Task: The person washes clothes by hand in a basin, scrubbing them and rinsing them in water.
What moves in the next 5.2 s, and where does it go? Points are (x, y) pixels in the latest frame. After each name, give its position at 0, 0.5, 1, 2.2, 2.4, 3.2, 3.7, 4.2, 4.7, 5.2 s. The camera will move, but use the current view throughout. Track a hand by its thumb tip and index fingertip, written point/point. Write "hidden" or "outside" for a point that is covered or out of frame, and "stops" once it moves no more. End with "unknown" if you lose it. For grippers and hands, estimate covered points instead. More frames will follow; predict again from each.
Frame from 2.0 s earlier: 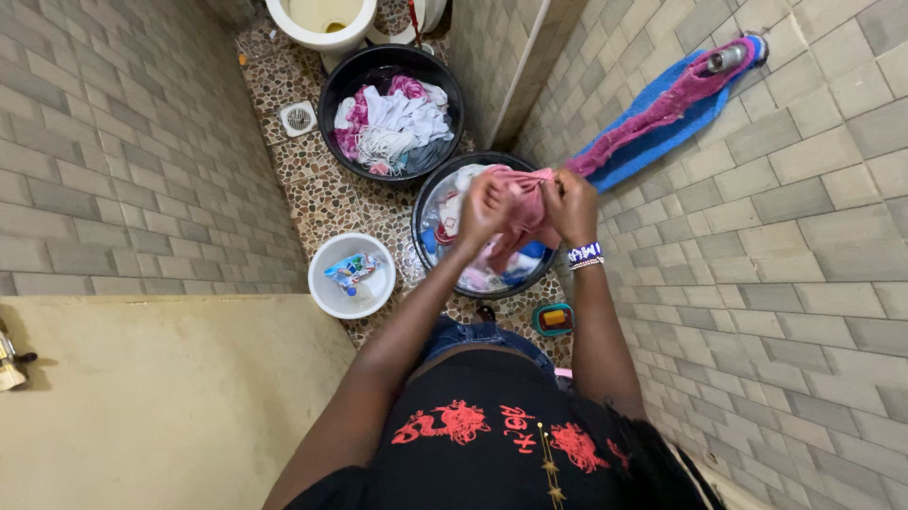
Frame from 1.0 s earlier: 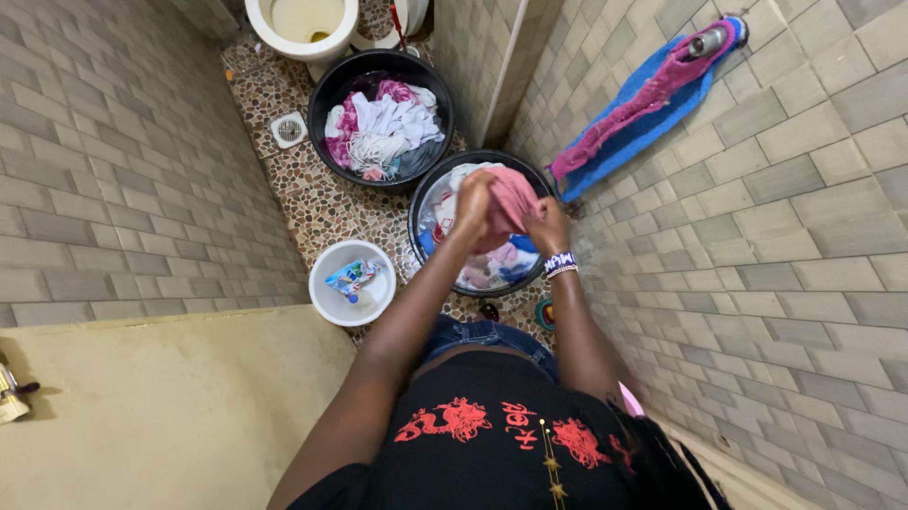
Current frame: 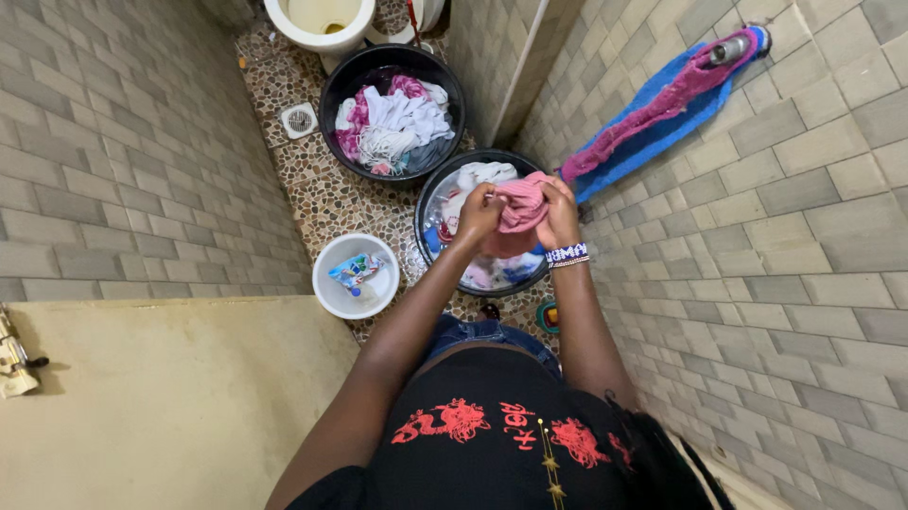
salmon-pink ribbed garment: (519, 208) (521, 206) (513, 205) (509, 212) (515, 214) (515, 204) (514, 220) (503, 211) (497, 201) (508, 218)
left hand: (505, 199)/(499, 193) (506, 173)/(511, 177) (483, 200)/(480, 180) (511, 207)/(496, 190) (507, 206)/(499, 199) (505, 196)/(502, 181) (504, 197)/(506, 191) (497, 186)/(502, 186) (493, 193)/(497, 199) (490, 190)/(494, 193)
right hand: (543, 184)/(539, 179) (534, 195)/(545, 190) (549, 175)/(534, 177) (528, 186)/(526, 180) (532, 188)/(528, 183) (534, 186)/(529, 188) (529, 196)/(528, 192) (519, 206)/(523, 203) (500, 212)/(501, 213) (529, 196)/(531, 202)

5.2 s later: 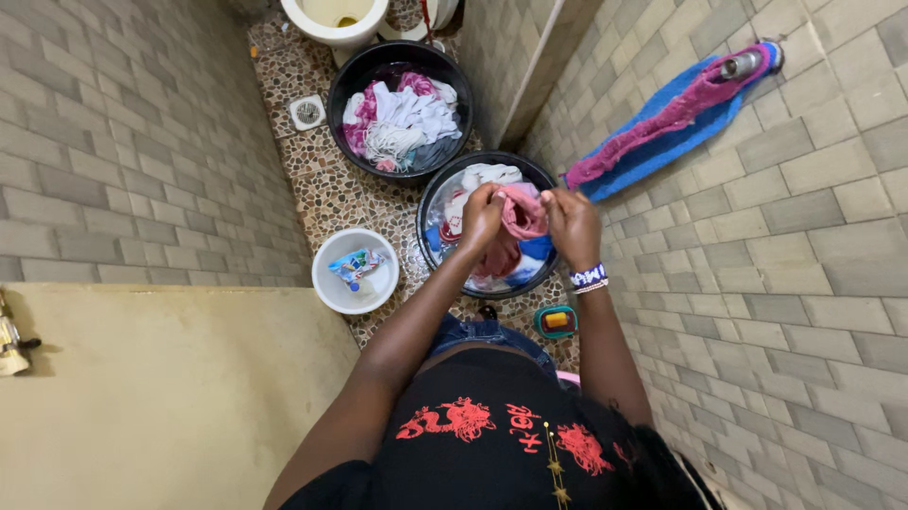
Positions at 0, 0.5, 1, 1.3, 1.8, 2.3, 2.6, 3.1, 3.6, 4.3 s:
salmon-pink ribbed garment: (518, 220) (519, 209) (528, 204) (537, 224) (525, 212) (517, 204) (521, 202) (525, 201) (566, 142) (561, 191)
left hand: (501, 191)/(505, 193) (516, 195)/(521, 201) (533, 204)/(532, 201) (538, 211)/(537, 209) (520, 201)/(534, 193) (511, 191)/(520, 196) (514, 186)/(517, 195) (533, 189)/(525, 161) (506, 253)/(497, 220) (518, 175)/(516, 166)
right hand: (540, 198)/(541, 205) (525, 216)/(523, 214) (547, 186)/(542, 181) (565, 178)/(562, 178) (565, 187)/(565, 182) (523, 208)/(535, 205) (536, 206)/(555, 187) (541, 186)/(542, 182) (647, 60)/(651, 41) (621, 168)/(637, 151)

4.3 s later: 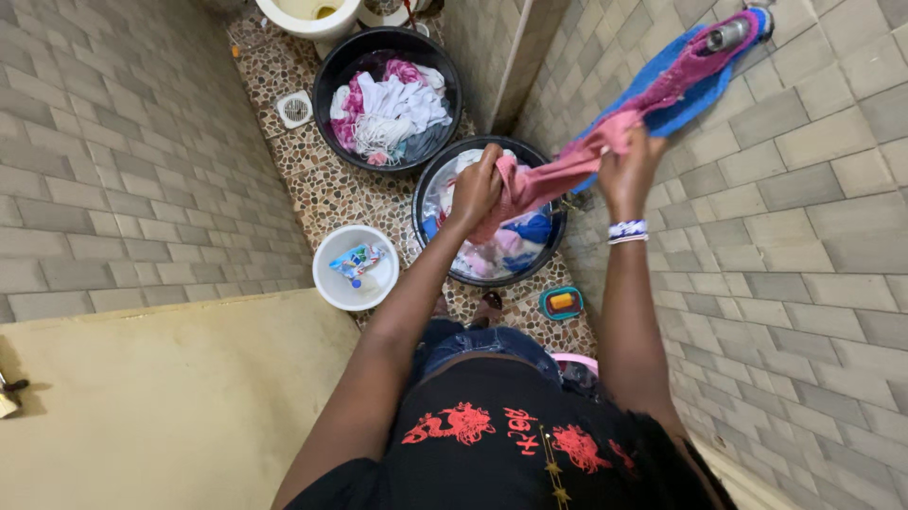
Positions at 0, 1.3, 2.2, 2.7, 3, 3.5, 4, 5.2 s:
salmon-pink ribbed garment: (546, 176) (471, 217) (476, 227) (450, 217) (468, 220) (464, 217) (468, 225) (475, 216)
left hand: (501, 162)/(499, 153) (464, 236)/(471, 239) (463, 235)/(458, 219) (469, 225)/(467, 229) (467, 219)/(475, 225) (457, 214)/(467, 225) (456, 217)/(467, 217) (481, 227)/(485, 229)
right hand: (607, 147)/(622, 129) (485, 232)/(485, 219) (494, 233)/(495, 219) (491, 225)/(489, 220) (470, 224)/(471, 222) (471, 221)/(466, 208) (470, 231)/(473, 215) (488, 240)/(485, 226)

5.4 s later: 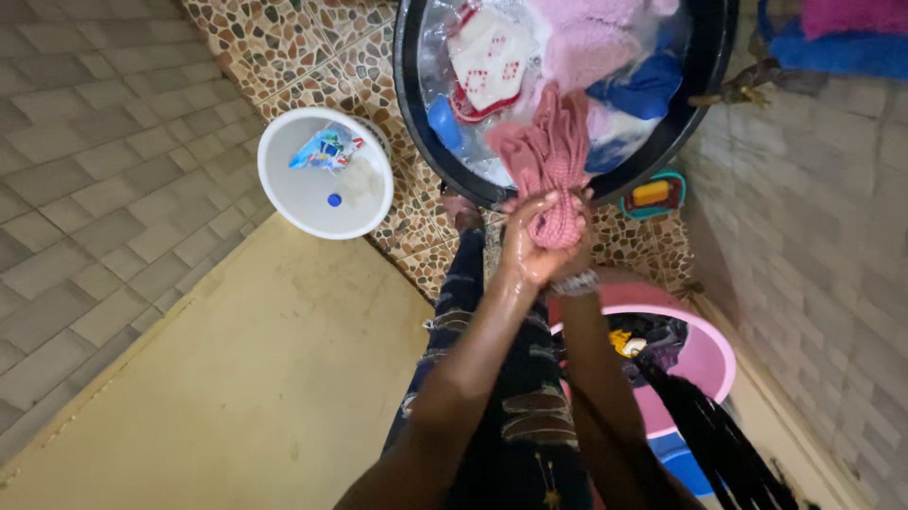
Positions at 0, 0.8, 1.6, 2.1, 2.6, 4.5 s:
salmon-pink ribbed garment: (549, 163) (561, 93) (544, 155) (566, 207) (552, 157) (549, 95)
left hand: (548, 195)/(569, 185) (561, 199)/(553, 170) (566, 172)/(562, 150) (575, 207)/(587, 208) (570, 176)/(560, 162) (500, 125)/(498, 113)
right hand: (552, 201)/(585, 189) (530, 130)/(533, 108) (546, 203)/(551, 175) (605, 162)/(569, 118) (552, 100)/(554, 112) (540, 1)/outside

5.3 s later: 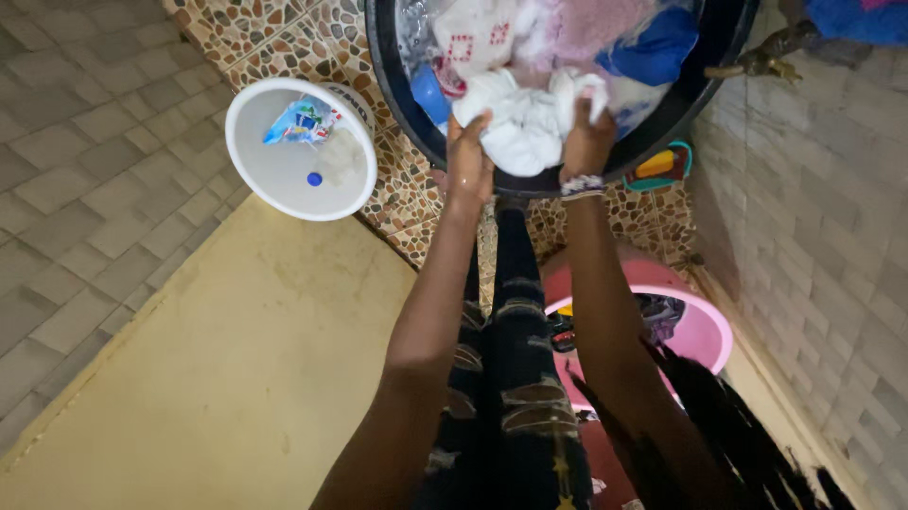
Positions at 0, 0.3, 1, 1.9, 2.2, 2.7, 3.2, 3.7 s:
plain white garment: (526, 122) (537, 126) (510, 168) (528, 123) (533, 110) (511, 106) (503, 122) (519, 107)
left hand: (487, 116)/(482, 95) (460, 118)/(462, 118) (482, 142)/(462, 124) unknown
right hand: (588, 96)/(585, 95) (633, 147)/(620, 128) (551, 204)/(545, 184) unknown

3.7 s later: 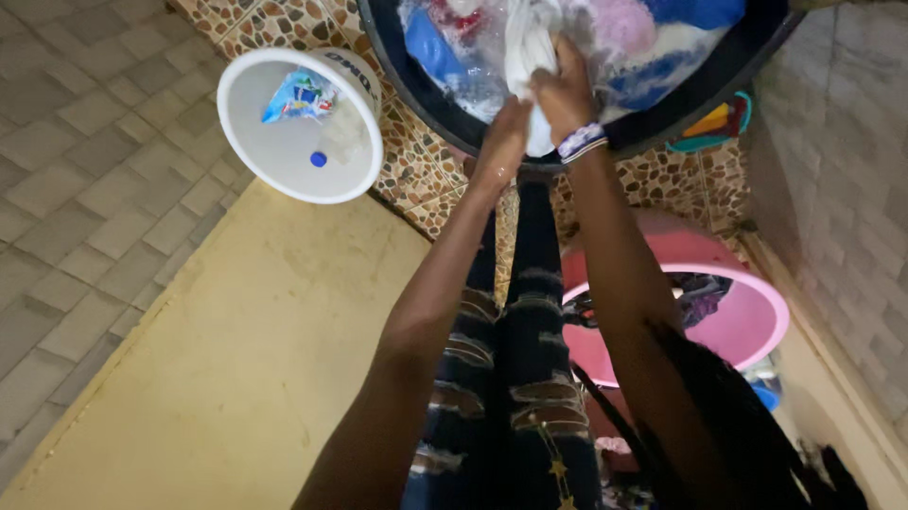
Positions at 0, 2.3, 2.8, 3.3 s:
plain white garment: (531, 64) (551, 65) (536, 60) (509, 59)
left hand: (524, 93)/(532, 100) (519, 39)/(506, 4) (502, 25)/(502, 11) (524, 22)/(521, 12)

